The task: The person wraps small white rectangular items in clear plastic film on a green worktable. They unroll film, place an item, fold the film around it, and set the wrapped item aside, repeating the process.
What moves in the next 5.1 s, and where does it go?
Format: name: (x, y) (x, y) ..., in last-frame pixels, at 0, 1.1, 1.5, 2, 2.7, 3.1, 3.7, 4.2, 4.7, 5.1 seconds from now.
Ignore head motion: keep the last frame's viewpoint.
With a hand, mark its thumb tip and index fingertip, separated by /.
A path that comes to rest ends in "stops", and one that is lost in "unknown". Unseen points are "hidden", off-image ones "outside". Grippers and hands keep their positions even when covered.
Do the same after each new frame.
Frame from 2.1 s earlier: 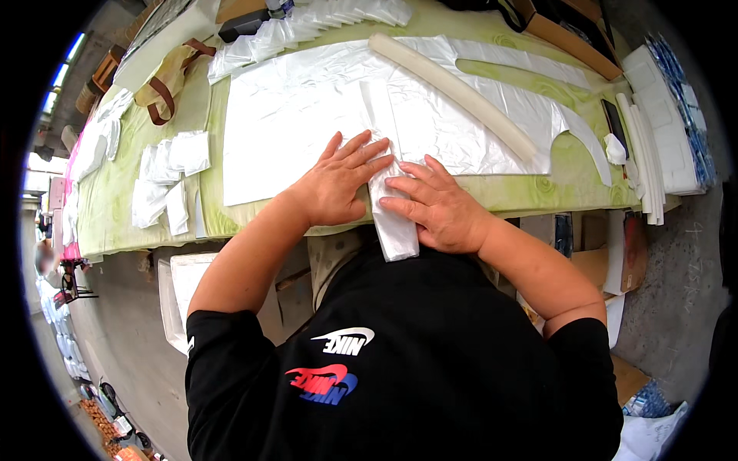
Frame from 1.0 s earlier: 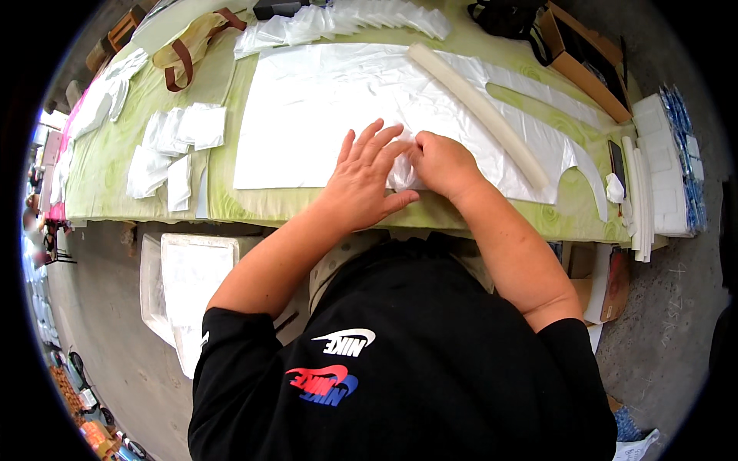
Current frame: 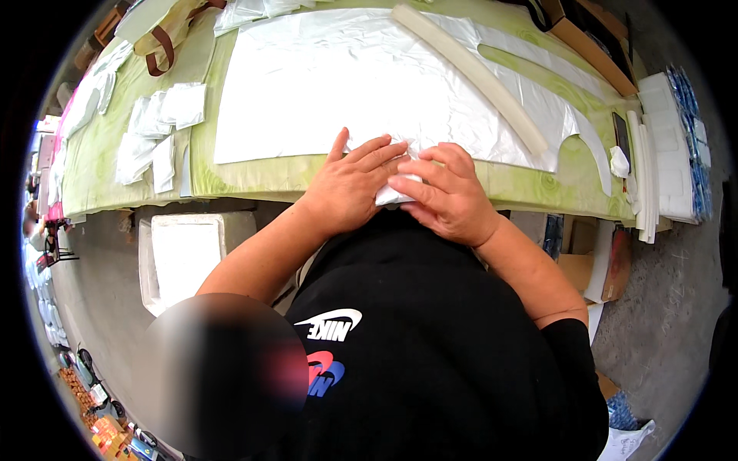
long cream rolling tube: (475, 73) (475, 73) (475, 73) (475, 73) (475, 73) (475, 73) (463, 56) (505, 92) (544, 109) (544, 109)
white plastic apron: (398, 184) (404, 137) (410, 137) (387, 164) (249, 159) (163, 159) (157, 158) (161, 163) stops
white plastic apron: (369, 84) (369, 84) (369, 84) (369, 84) (369, 84) (369, 84) (369, 84) (369, 84) (369, 84) (453, 95)
left hand: (383, 193)/(405, 158) (378, 160)/(370, 121) (401, 174)/(404, 131) (367, 212)/(366, 205) (240, 157)/(223, 143) (158, 158)/(143, 146) (168, 160)/(148, 148) (374, 142)/(385, 104) (519, 152)/(525, 141) (519, 149)/(512, 144)
right hand: (410, 203)/(399, 190) (417, 156)/(425, 122) (418, 155)/(424, 108) (400, 169)/(404, 140) (385, 163)/(384, 143) (390, 169)/(388, 157) (485, 136)/(489, 118) (482, 184)/(488, 155) (513, 184)/(514, 165) (532, 199)/(533, 187)

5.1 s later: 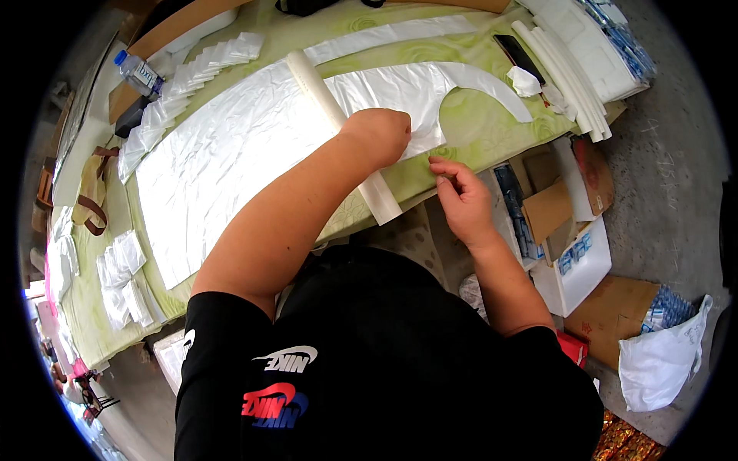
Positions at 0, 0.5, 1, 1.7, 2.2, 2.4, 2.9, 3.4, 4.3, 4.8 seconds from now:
long cream rolling tube: (336, 122) (336, 122) (336, 122) (336, 122) (336, 122) (336, 122) (253, 175) (203, 179) (186, 212) (193, 211)
white plastic apron: (291, 144) (288, 145) (291, 138) (304, 140) (287, 129) (286, 134) (289, 140) (271, 162) (272, 155) (286, 144)
left hand: (404, 139)/(397, 137) (399, 126)/(397, 125) (413, 113)/(396, 81) (233, 126)/(216, 108) (297, 160)/(286, 127) (302, 163)/(290, 131) (296, 154)/(297, 144) (262, 205)/(249, 177) (244, 187)/(246, 158) (243, 193)/(238, 172)
right hand: (438, 179)/(434, 168) (416, 165)/(411, 151) (433, 90)/(433, 53) (435, 89)/(434, 62) (436, 90)/(431, 73) (359, 170)/(348, 153) (338, 152)/(324, 129) (280, 110)/(287, 75) (236, 195)/(213, 161) (254, 213)/(234, 156)

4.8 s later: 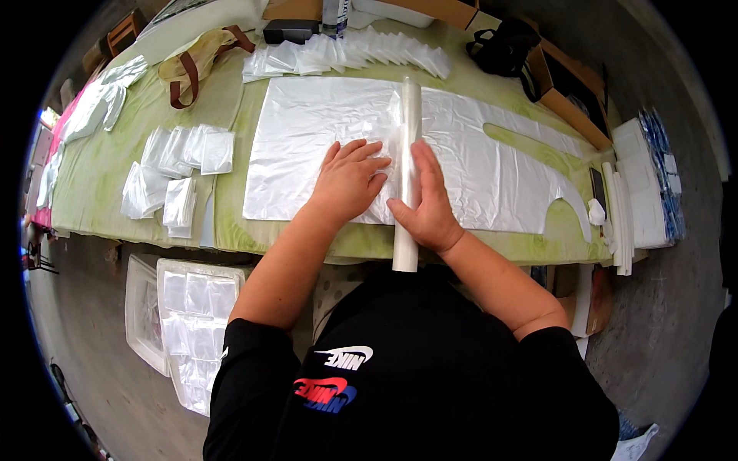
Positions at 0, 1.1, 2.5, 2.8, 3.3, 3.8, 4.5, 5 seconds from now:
long cream rolling tube: (408, 173) (295, 153) (416, 170) (468, 246) (453, 161) (473, 139) (479, 152) (479, 152)
white plastic apron: (386, 156) (299, 143) (394, 123) (386, 110) (376, 175) (421, 191) (410, 222) (418, 219)
left hand: (379, 179)/(384, 158) (312, 165)/(314, 126) (406, 110)/(377, 81) (386, 85)/(375, 75) (400, 135)/(400, 129) (429, 236)/(432, 227) (438, 190)/(428, 146) (407, 182)/(421, 147)
right hand: (391, 204)/(412, 147) (436, 229)/(437, 220) (441, 276)/(448, 217) (507, 328)/(495, 290) (492, 226)/(499, 194) (500, 199)/(513, 166) (433, 264)/(416, 247) (431, 255)/(425, 242)

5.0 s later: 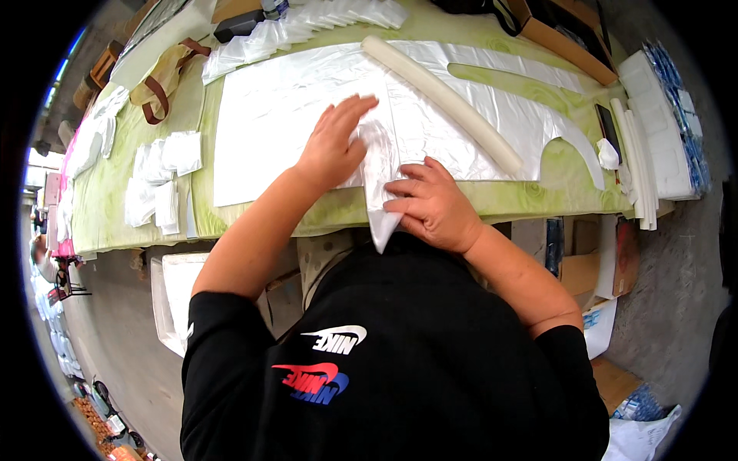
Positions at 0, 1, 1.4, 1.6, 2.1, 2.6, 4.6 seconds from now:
white plastic apron: (381, 179) (381, 141) (378, 139) (378, 137) (370, 134) (399, 206) (393, 197)
left hand: (366, 142)/(374, 103) (374, 170)/(371, 160) (378, 169)/(369, 124) (382, 171)/(371, 126) (374, 165)/(341, 115) (371, 195)/(386, 162) (385, 226)/(401, 175)
right hand: (402, 216)/(391, 203) (385, 117)/(395, 124) (382, 116)/(394, 123) (377, 121)/(391, 121) (383, 134)/(389, 109) (396, 202)/(374, 175) (413, 202)/(413, 184)

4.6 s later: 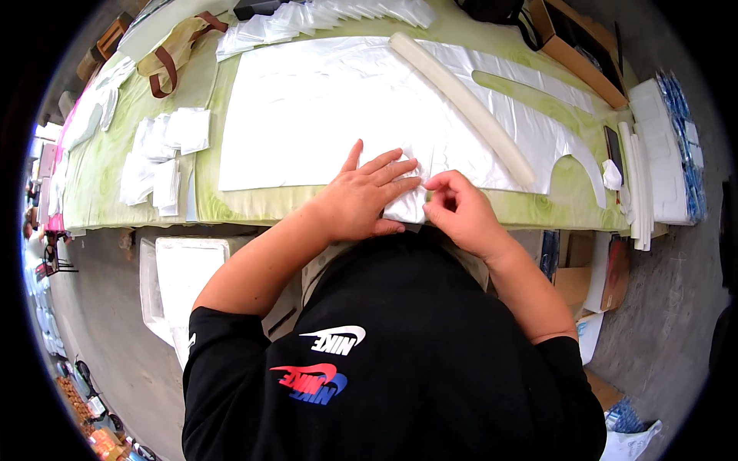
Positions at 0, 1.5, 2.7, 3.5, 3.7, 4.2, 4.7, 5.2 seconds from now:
long cream rolling tube: (467, 104) (467, 104) (467, 104) (467, 104) (457, 98) (476, 130) (468, 135) (468, 135)
white plastic apron: (407, 196) (432, 157) (384, 220) (171, 177) stops
left hand: (395, 225)/(417, 175) (417, 177)/(431, 144) (377, 225)/(372, 212) (195, 174)/(189, 161) (191, 174)/(176, 158) (347, 158)/(358, 129) (526, 175)/(528, 161) (518, 145)/(513, 143)
right hand: (427, 203)/(429, 185) (435, 166)/(442, 139) (404, 204)/(408, 185) (429, 194)/(429, 177) (499, 165)/(502, 139) (475, 215)/(489, 183) (501, 193)/(503, 180) (527, 197)/(529, 185)

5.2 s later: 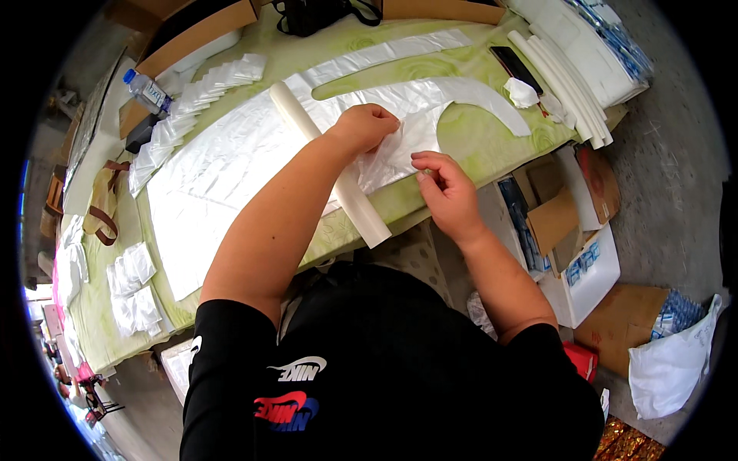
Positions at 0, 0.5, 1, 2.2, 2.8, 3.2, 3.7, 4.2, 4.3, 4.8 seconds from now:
long cream rolling tube: (322, 150) (322, 150) (322, 150) (322, 150) (322, 150) (322, 150) (317, 170) (311, 171) (296, 180) (276, 191)
left hand: (395, 127)/(394, 128) (397, 130)/(394, 129) (395, 125)/(392, 126) (324, 75)/(325, 80) (231, 182)/(219, 165) (314, 197)/(300, 164) (316, 194)/(298, 151) (315, 195)/(324, 169) (316, 195)/(314, 171) (294, 219)/(286, 185)
right hand: (420, 176)/(415, 163) (422, 174)/(417, 164) (417, 165)/(414, 154) (427, 99)/(449, 65) (440, 91)/(443, 77) (374, 172)/(366, 162) (350, 221)/(339, 210) (353, 201)/(344, 186) (351, 181)/(343, 162) (301, 127)/(311, 97)

